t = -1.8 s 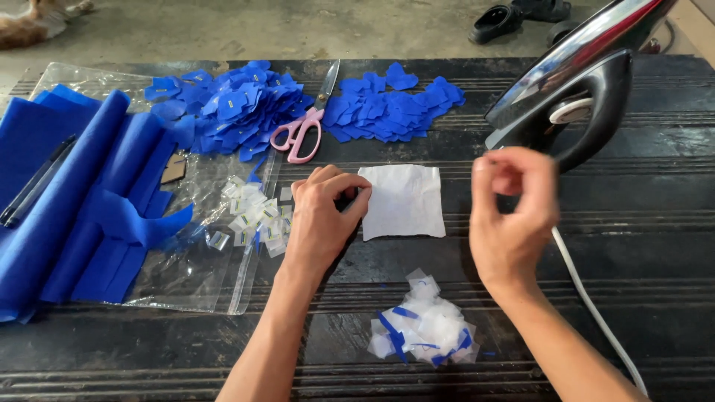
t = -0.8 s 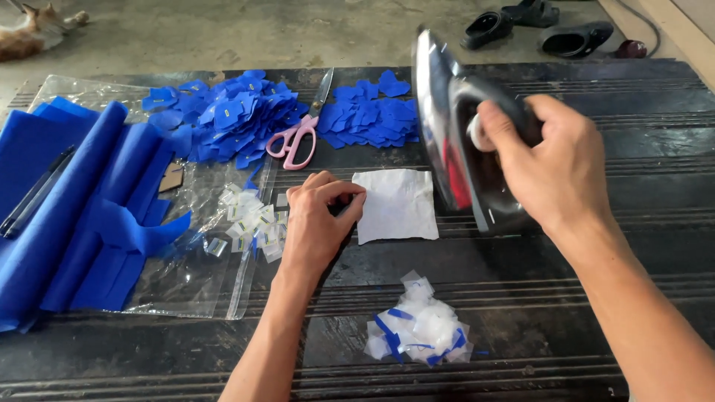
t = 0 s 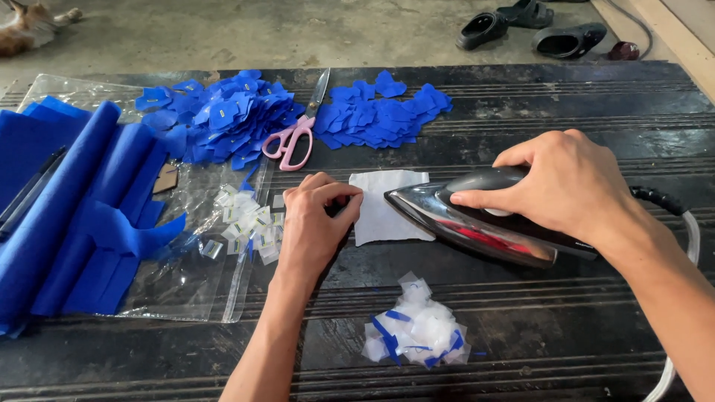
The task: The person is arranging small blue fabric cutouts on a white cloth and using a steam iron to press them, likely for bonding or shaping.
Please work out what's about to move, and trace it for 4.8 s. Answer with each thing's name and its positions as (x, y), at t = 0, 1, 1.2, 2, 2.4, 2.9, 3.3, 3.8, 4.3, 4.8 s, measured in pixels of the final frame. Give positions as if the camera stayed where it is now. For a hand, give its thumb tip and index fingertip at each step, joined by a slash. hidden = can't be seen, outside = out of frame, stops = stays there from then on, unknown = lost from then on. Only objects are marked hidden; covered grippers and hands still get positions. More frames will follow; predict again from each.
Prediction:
black and chrome steam iron: (486, 218) (482, 221) (483, 217) (482, 214) (490, 208) (518, 93) (517, 98) (527, 103) stops
left hand: (361, 199)/(364, 199) (360, 200)/(363, 200) (360, 200)/(363, 200) (360, 200)/(364, 201) (358, 199)/(363, 200) (357, 198)/(362, 201) (357, 199)/(362, 203) (376, 201)/(367, 193) (398, 233)/(390, 203) (388, 225)/(381, 220)
right hand: (456, 199)/(501, 170) (454, 205)/(495, 169) (454, 201)/(497, 168) (453, 197)/(496, 165) (459, 182)/(501, 178) (557, 74)/(561, 95) (557, 91)/(541, 117) (575, 113)/(554, 131) (549, 131)/(560, 162) (547, 133)/(555, 164)

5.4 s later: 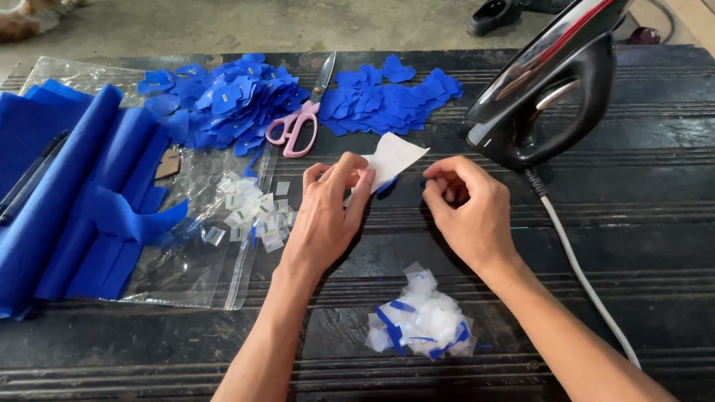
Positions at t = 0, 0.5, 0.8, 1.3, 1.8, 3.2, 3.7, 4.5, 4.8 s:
white square pressing cloth: (389, 162) (388, 157) (370, 154) (359, 172) (349, 155) (341, 151) stops
small clear label backing film: hidden (392, 189) (392, 189) (392, 189) (392, 189) (392, 189) (394, 192) (404, 252) (405, 251)
left hand: (373, 179)/(368, 177) (372, 175)/(366, 175) (356, 170)/(352, 176) (355, 163)/(341, 173) (365, 167)/(341, 165) (387, 205)/(388, 183) (388, 206)/(387, 185) (381, 193)/(380, 186) (381, 187)/(382, 175)
right hand: (432, 185)/(426, 177) (410, 200)/(394, 190) (406, 200)/(399, 196) (405, 195)/(402, 191) (403, 197)/(401, 192) (401, 190)/(401, 181) (401, 194)/(401, 184) (409, 252)/(415, 238) (413, 248)/(424, 210)

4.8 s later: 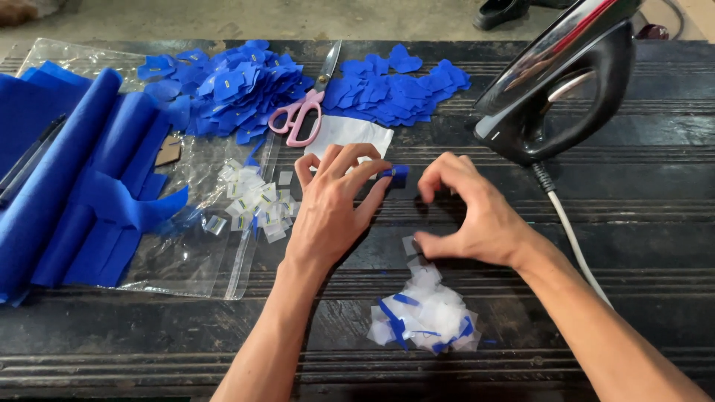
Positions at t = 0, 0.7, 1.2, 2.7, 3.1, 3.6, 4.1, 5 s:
left hand: (387, 179)/(389, 167) (389, 179)/(391, 169) (390, 184)/(395, 173) (395, 183)/(387, 181) stops
right hand: (418, 242)/(430, 204) (411, 181)/(421, 147) (397, 176)/(408, 143) (401, 163)/(405, 161) (400, 165)/(405, 164) (401, 171)/(407, 166) (406, 176)/(416, 174) (403, 179)/(410, 176)

